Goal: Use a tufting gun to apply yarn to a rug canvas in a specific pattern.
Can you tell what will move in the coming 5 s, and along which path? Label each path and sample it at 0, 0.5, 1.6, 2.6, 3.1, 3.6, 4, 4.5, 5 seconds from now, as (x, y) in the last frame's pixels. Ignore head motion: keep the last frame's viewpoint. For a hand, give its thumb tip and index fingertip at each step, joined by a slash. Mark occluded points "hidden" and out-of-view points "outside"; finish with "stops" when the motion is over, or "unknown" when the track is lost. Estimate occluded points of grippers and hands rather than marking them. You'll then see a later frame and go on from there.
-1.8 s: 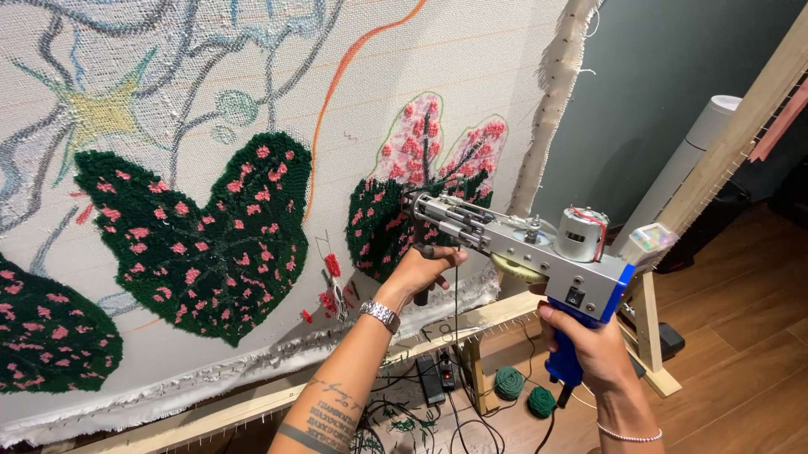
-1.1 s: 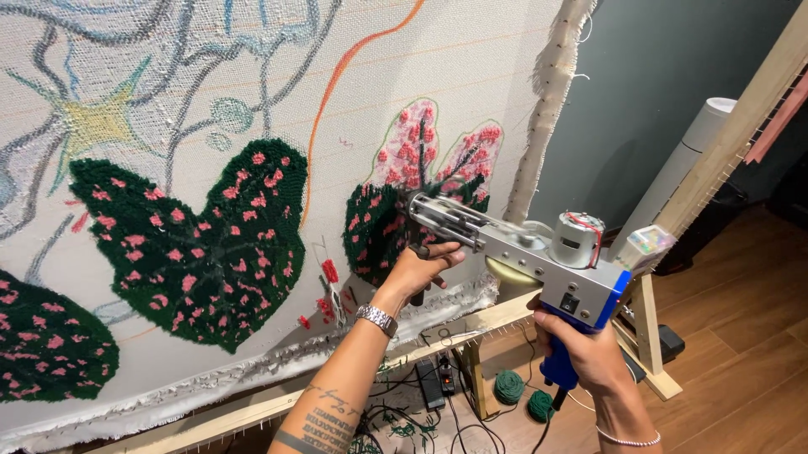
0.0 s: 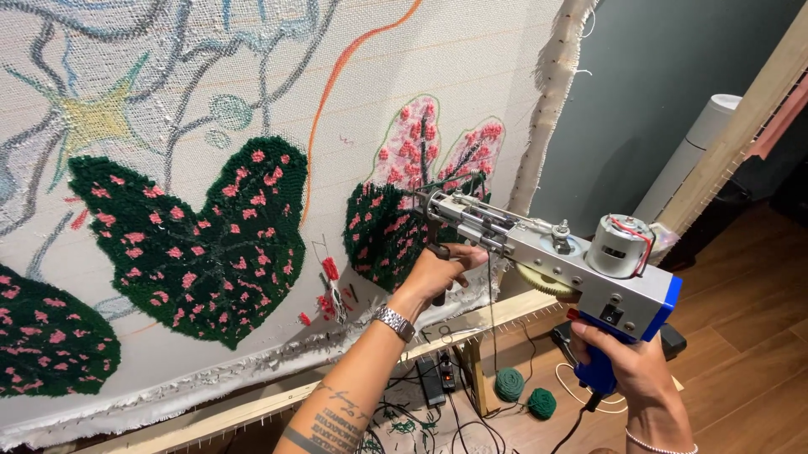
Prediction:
silver and blue tufting gun: (563, 265) (572, 262) (560, 260) (549, 257) (539, 259) (545, 256) (562, 271) (578, 267) (576, 253)
dark green yarn strand: (490, 300) (488, 300) (466, 304) (465, 301) (463, 303) (480, 301) (473, 303) (474, 304) (465, 303)
left hand: (481, 259)/(482, 257) (478, 258)/(483, 246) (466, 281)/(473, 280) (465, 276)/(469, 275) (460, 266)/(461, 254) (464, 261)/(461, 244) (482, 264)/(468, 243) (485, 248)/(493, 251) (468, 250)/(474, 256)
right hand: (577, 326)/(578, 308) (586, 325)/(588, 319) (574, 320)/(576, 311) (564, 315)/(552, 300) (552, 316)/(550, 315) (552, 312)/(546, 307) (576, 327)/(573, 311) (597, 330)/(595, 314) (624, 323)/(600, 288)

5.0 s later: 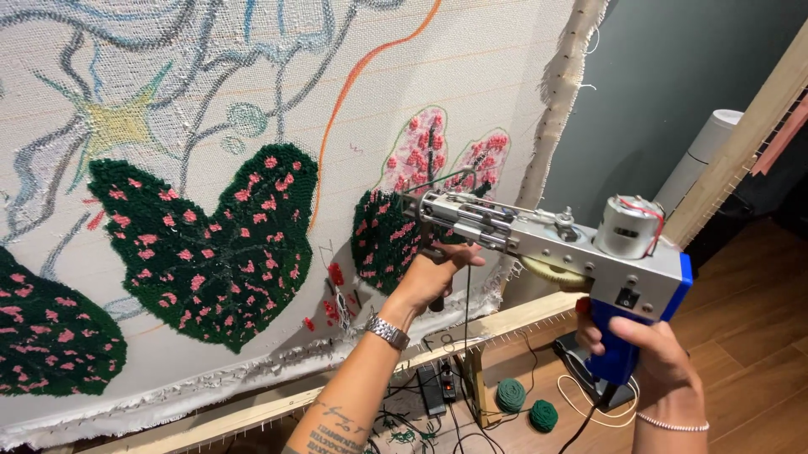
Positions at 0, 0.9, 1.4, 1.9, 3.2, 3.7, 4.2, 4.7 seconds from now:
silver and blue tufting gun: (574, 255) (465, 166) (451, 199) (424, 193) (511, 218) (554, 237) (569, 261) (565, 279)
dark green yarn strand: (467, 303) (452, 282) (428, 264) (382, 340) (401, 330) (432, 314) (447, 324) (458, 325)
left hand: (470, 251)/(476, 258) (345, 206)/(364, 207) (337, 233)/(355, 232) (312, 237)/(334, 234) (403, 244)/(416, 235) (436, 254)/(454, 244) (469, 264)/(467, 270) (472, 284)/(466, 292)
right hand: (620, 322)/(597, 289) (598, 320)/(603, 322) outside/(617, 2) (499, 20)/outside (554, 261)/(522, 260) (572, 286)/(557, 281) (584, 309)/(587, 314) (578, 329)/(581, 336)

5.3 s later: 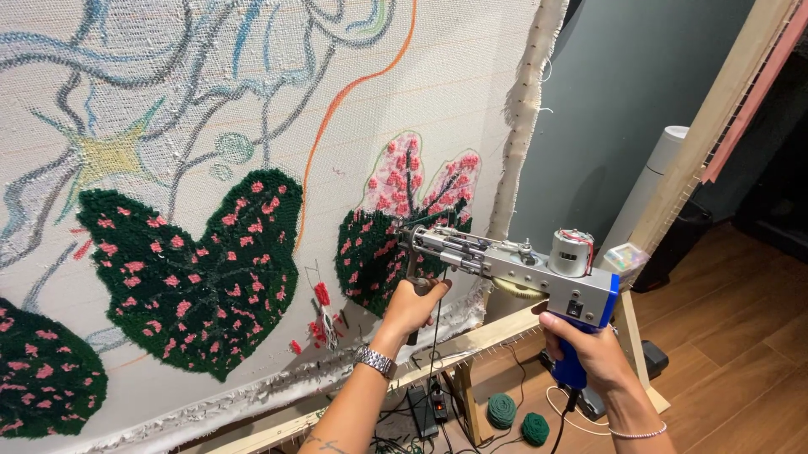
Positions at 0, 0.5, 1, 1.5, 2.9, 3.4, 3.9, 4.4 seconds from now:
silver and blue tufting gun: (532, 274) (526, 272) (511, 273) (500, 276) (541, 279) (550, 273) (528, 285) (524, 281)
left hand: (449, 284)/(441, 297) (445, 282)/(436, 296) (434, 273)/(436, 277) (431, 268)/(428, 272) (452, 276)/(446, 259) (449, 271)/(461, 268) (450, 300)/(452, 302) (449, 298)/(452, 300)
right hand: (544, 317)/(545, 322) (539, 315)/(542, 321) (520, 317)/(528, 322) (506, 320)/(512, 327) (551, 324)/(556, 321) (559, 319)/(557, 315) (545, 331)/(547, 332) (538, 326)/(539, 328)

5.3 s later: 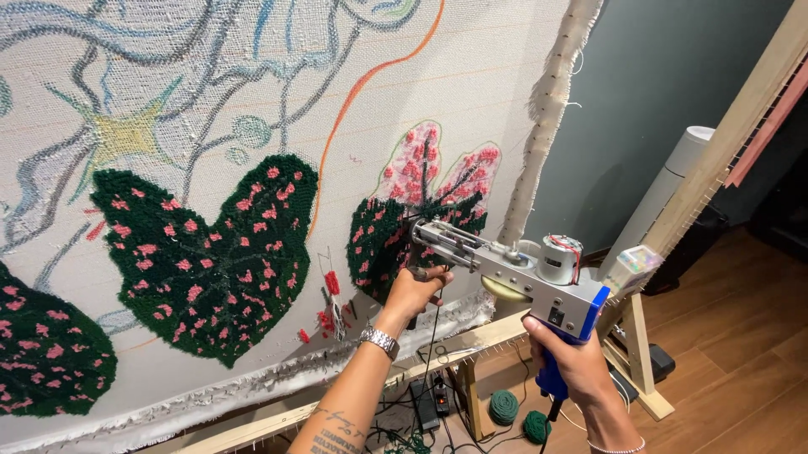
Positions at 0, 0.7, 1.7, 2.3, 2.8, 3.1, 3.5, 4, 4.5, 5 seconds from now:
silver and blue tufting gun: (521, 279) (543, 279) (564, 287) (573, 280) (573, 279) (571, 279) (546, 280) (539, 275) (524, 273) (531, 270)
dark green yarn strand: (436, 325) (428, 333) (466, 327) (464, 322) (464, 321) (464, 322) (456, 326) (452, 322) (441, 318) (444, 317)
left hand: (452, 277)/(446, 272) (464, 275)/(458, 265) (474, 281)/(484, 279) (476, 283)/(481, 278) (473, 284)/(482, 277) (475, 285)/(481, 284) (464, 292)/(469, 295) (462, 288)/(465, 288) (457, 273)/(451, 267) (459, 268)/(456, 259)
right hand: (528, 322)/(532, 328) (555, 324)/(554, 326) (579, 337)/(581, 337) (582, 333)/(581, 329) (585, 333)/(580, 330) (584, 331)/(583, 329) (559, 330)/(564, 333) (551, 322)/(550, 323) (531, 320)/(534, 324) (539, 316)/(539, 315)

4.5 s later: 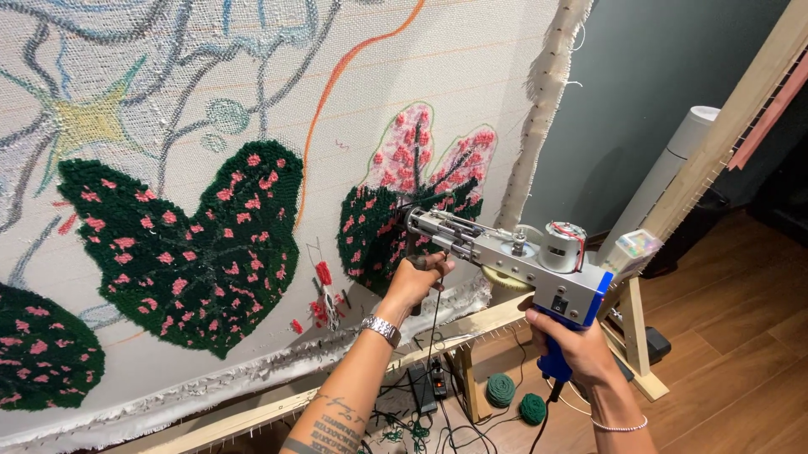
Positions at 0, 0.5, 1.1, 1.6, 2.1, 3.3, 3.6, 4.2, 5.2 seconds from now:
silver and blue tufting gun: (523, 265) (530, 263) (543, 260) (569, 270) (588, 271) (582, 269) (583, 269) (574, 270) (543, 267)
dark green yarn strand: (437, 311) (440, 311) (436, 308) (462, 309) (468, 308) (465, 318) (464, 320) (462, 319) (451, 320)
left hand: (453, 266)/(447, 259) (455, 260)/(452, 250) (459, 255)/(456, 242) (477, 262)/(455, 260) (477, 263)/(488, 262) (479, 280)/(486, 268) (473, 281)/(484, 268) (470, 286)/(478, 286) (463, 287)/(466, 287)
right hand: (530, 315)/(532, 318) (538, 311)/(537, 309) (551, 312)/(550, 310) (581, 322)/(583, 315) (603, 323)/(598, 302) (597, 326)/(589, 311) (598, 323)/(588, 313) (590, 326)/(588, 320) (557, 319)/(549, 314)

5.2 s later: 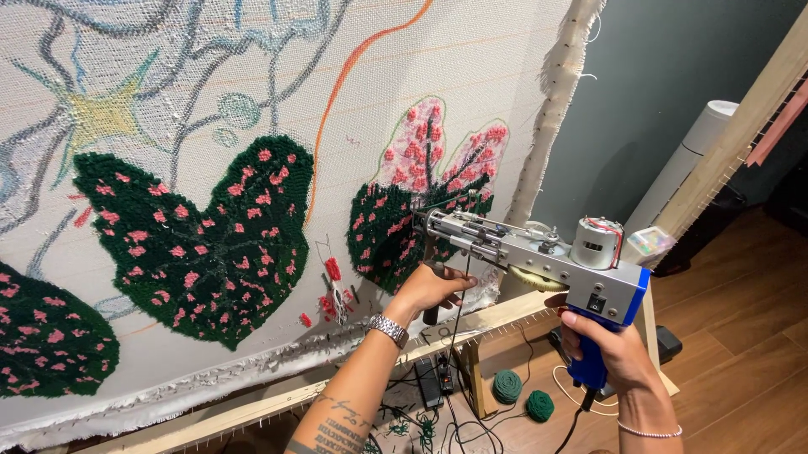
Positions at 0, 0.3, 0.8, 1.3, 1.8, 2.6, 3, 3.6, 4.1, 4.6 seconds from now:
silver and blue tufting gun: (552, 264) (543, 260) (530, 259) (539, 257) (552, 261) (582, 262) (583, 267) (556, 271) (546, 265) (527, 259)
dark green yarn strand: (458, 315) (455, 312) (446, 310) (450, 308) (439, 311) (471, 304) (463, 309) (456, 315) (454, 311) (444, 307)
left hand: (471, 283)/(473, 283) (465, 276)/(468, 276) (463, 267)/(457, 269) (466, 265)/(462, 256) (470, 265)/(469, 252) (476, 258)/(488, 258) (475, 275)/(481, 276) (472, 293)/(464, 292) (467, 278)/(463, 281) (460, 261)/(455, 260)
right hand: (566, 317)/(558, 311) (559, 313)/(556, 312) (540, 311)/(541, 311) (550, 312)/(550, 310) (563, 312)/(561, 307) (596, 316)/(593, 300) (600, 322)/(595, 306) (572, 323)/(572, 323) (561, 316)/(555, 312) (537, 309)/(539, 311)

